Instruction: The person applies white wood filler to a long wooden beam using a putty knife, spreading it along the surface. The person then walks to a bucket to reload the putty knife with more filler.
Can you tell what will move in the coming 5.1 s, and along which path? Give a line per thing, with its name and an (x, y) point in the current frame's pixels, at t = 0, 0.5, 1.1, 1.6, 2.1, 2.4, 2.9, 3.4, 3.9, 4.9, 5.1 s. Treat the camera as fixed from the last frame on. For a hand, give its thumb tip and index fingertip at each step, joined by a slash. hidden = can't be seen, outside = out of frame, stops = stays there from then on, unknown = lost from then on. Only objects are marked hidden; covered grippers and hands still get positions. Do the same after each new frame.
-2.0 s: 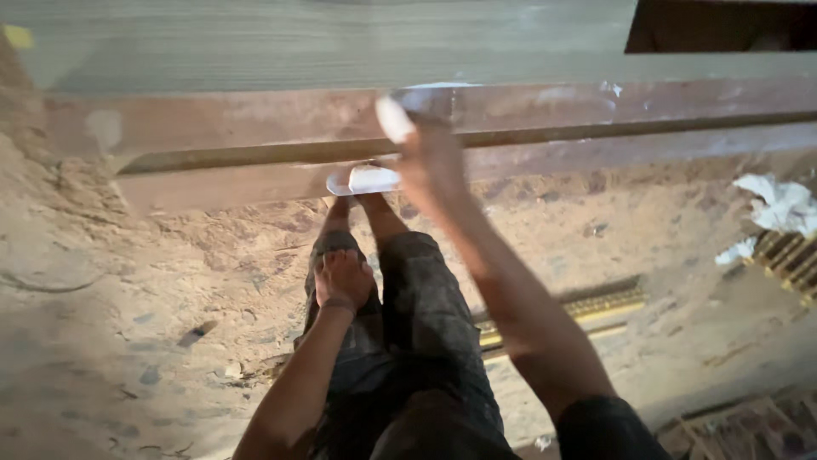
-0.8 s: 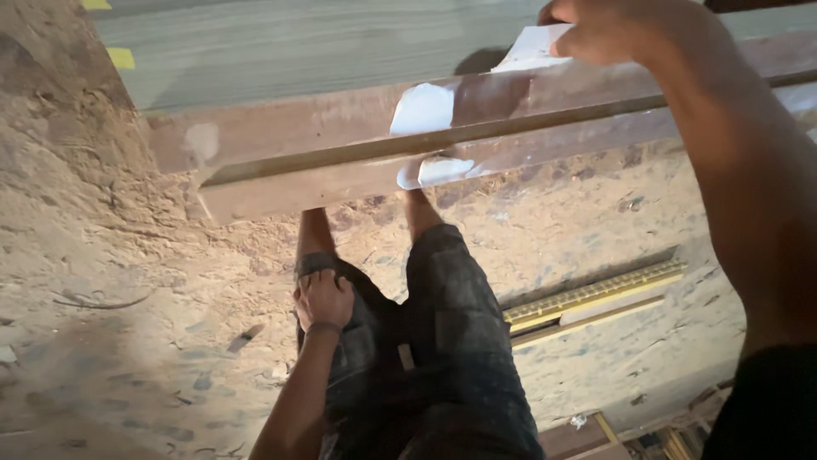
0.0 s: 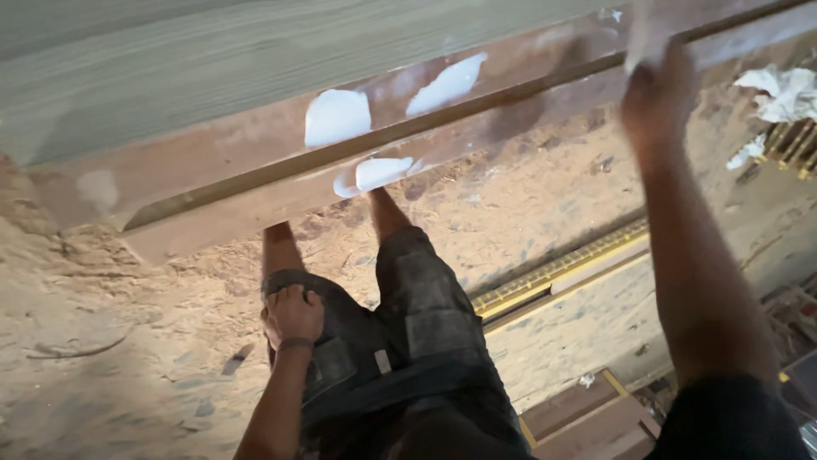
flat rectangular putty knife: (646, 41) (370, 112) (471, 84) (538, 84) (573, 76) (595, 51) (655, 28) (442, 73) (261, 150) (364, 45) (328, 60)
right hand: (636, 71)/(636, 55) (401, 137)/(398, 118) (500, 84)/(489, 86) (563, 70)/(549, 79) (607, 81)/(595, 68) (624, 80)/(634, 44) (657, 46)/(657, 23) (450, 94)/(449, 75) (285, 169)/(267, 147) (374, 46)/(373, 26) (351, 56)/(349, 43)

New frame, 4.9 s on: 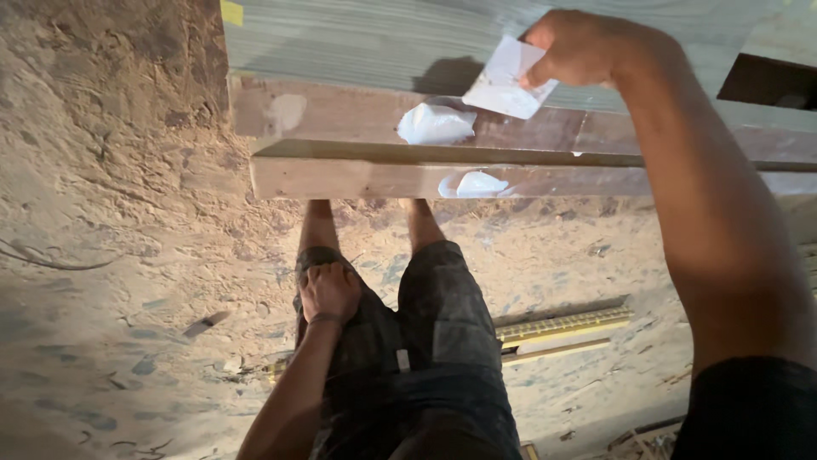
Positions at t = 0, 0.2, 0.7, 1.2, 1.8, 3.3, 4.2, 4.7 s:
flat rectangular putty knife: (511, 78) (482, 79) (470, 144) (543, 158) (314, 133) (357, 132) (368, 133) (343, 139)
left hand: (349, 271)/(340, 273) (349, 271)/(339, 272) (346, 273)/(336, 275) (345, 271)/(336, 273) (331, 257)/(322, 259) (253, 255)/(241, 252) (214, 247)/(206, 239) (214, 249)/(206, 245)
right hand: (523, 82)/(522, 66) (508, 83)/(502, 72) (458, 163)/(482, 135) (534, 185)/(533, 152) (344, 157)/(337, 132) (384, 159)/(387, 140) (365, 148)/(364, 131) (332, 155)/(346, 127)

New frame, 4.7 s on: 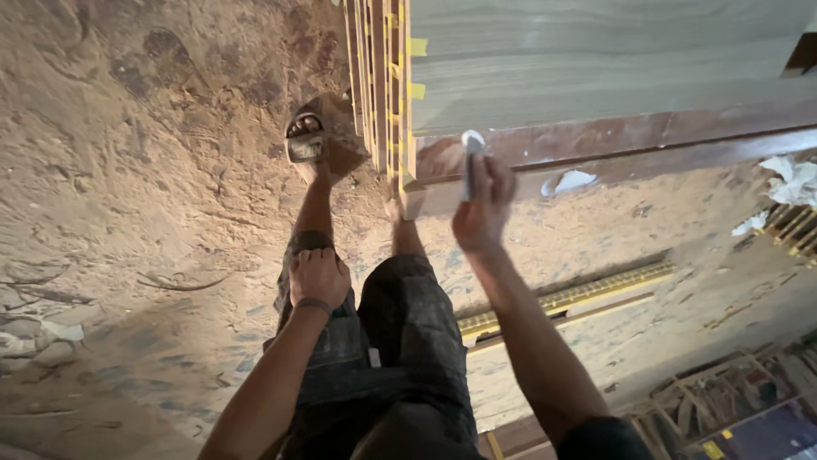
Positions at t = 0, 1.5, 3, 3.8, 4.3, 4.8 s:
flat rectangular putty knife: (471, 166) (485, 106) (498, 166) (579, 195) (458, 200) (459, 218)
left hand: (340, 262)/(329, 259) (338, 271)/(330, 269) (335, 267)/(324, 268) (333, 271)/(322, 268) (331, 268)/(320, 266) (304, 266)/(292, 260)
right hand: (463, 180)/(472, 156) (487, 109)/(483, 88) (527, 174)/(507, 171) (558, 209)/(557, 203) (465, 218)/(468, 203) (463, 231)/(469, 211)

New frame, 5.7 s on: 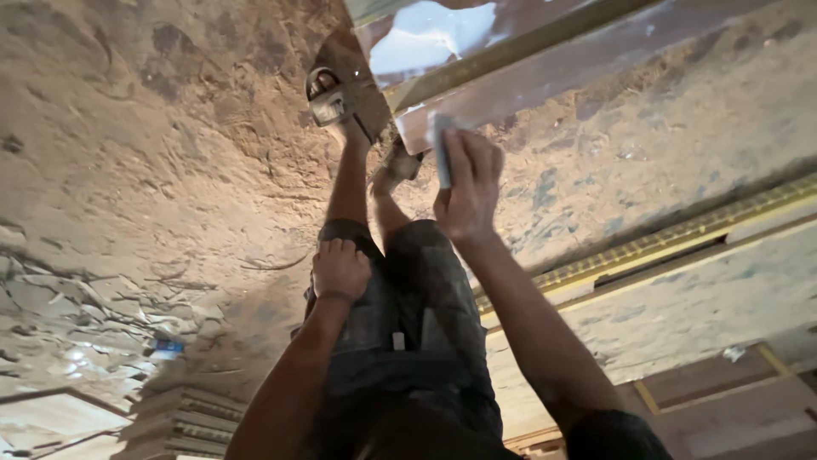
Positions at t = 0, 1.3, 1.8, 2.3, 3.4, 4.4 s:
flat rectangular putty knife: (442, 149) (617, 59) (660, 27) hidden (704, 93) hidden
left hand: (360, 254)/(352, 253) (358, 268)/(351, 264) (347, 259)/(342, 254) (347, 258)/(341, 257) (349, 249)/(341, 247) (387, 248)/(375, 254)
right hand: (443, 164)/(436, 126) (629, 86)/(637, 56) (656, 68)/(652, 39) (692, 47)/(682, 38) (697, 101)/(696, 97) unknown

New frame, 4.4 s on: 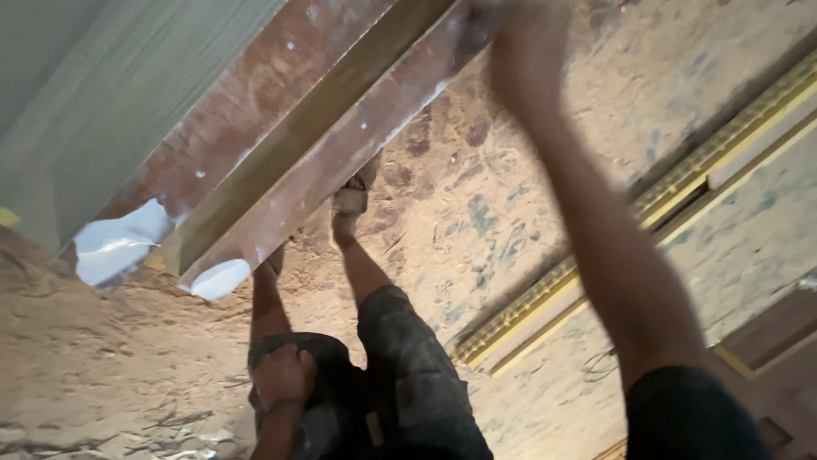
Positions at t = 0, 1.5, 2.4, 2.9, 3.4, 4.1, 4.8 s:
flat rectangular putty knife: hidden (408, 102) (263, 274) (268, 229) (220, 208) (209, 172) (199, 211)
left hand: (305, 348)/(297, 357) (295, 349)/(286, 354) (280, 365)/(275, 364) (283, 365)/(276, 366) (278, 363)/(274, 365) (281, 359)/(278, 358) (284, 358)/(280, 357)

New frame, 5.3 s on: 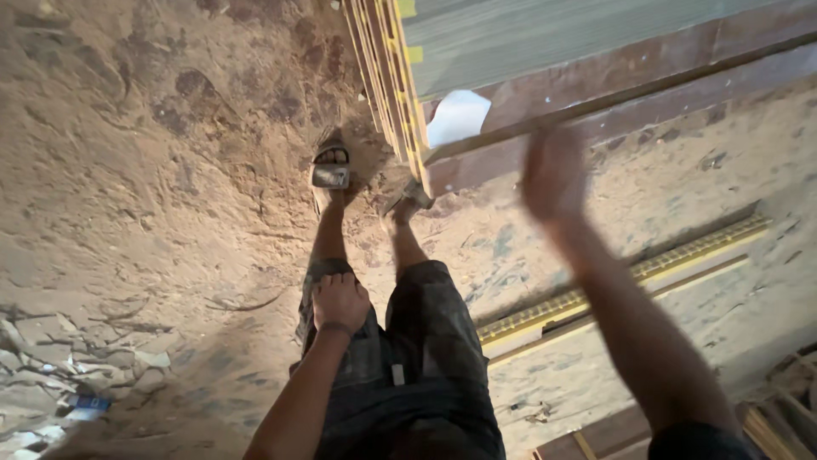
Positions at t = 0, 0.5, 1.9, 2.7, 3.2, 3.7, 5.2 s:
flat rectangular putty knife: (541, 138) (467, 91) (413, 127) hidden (659, 357) outside outside
right hand: (534, 144)/(525, 122) (480, 97)/(468, 89) (418, 150)/(406, 117) unknown

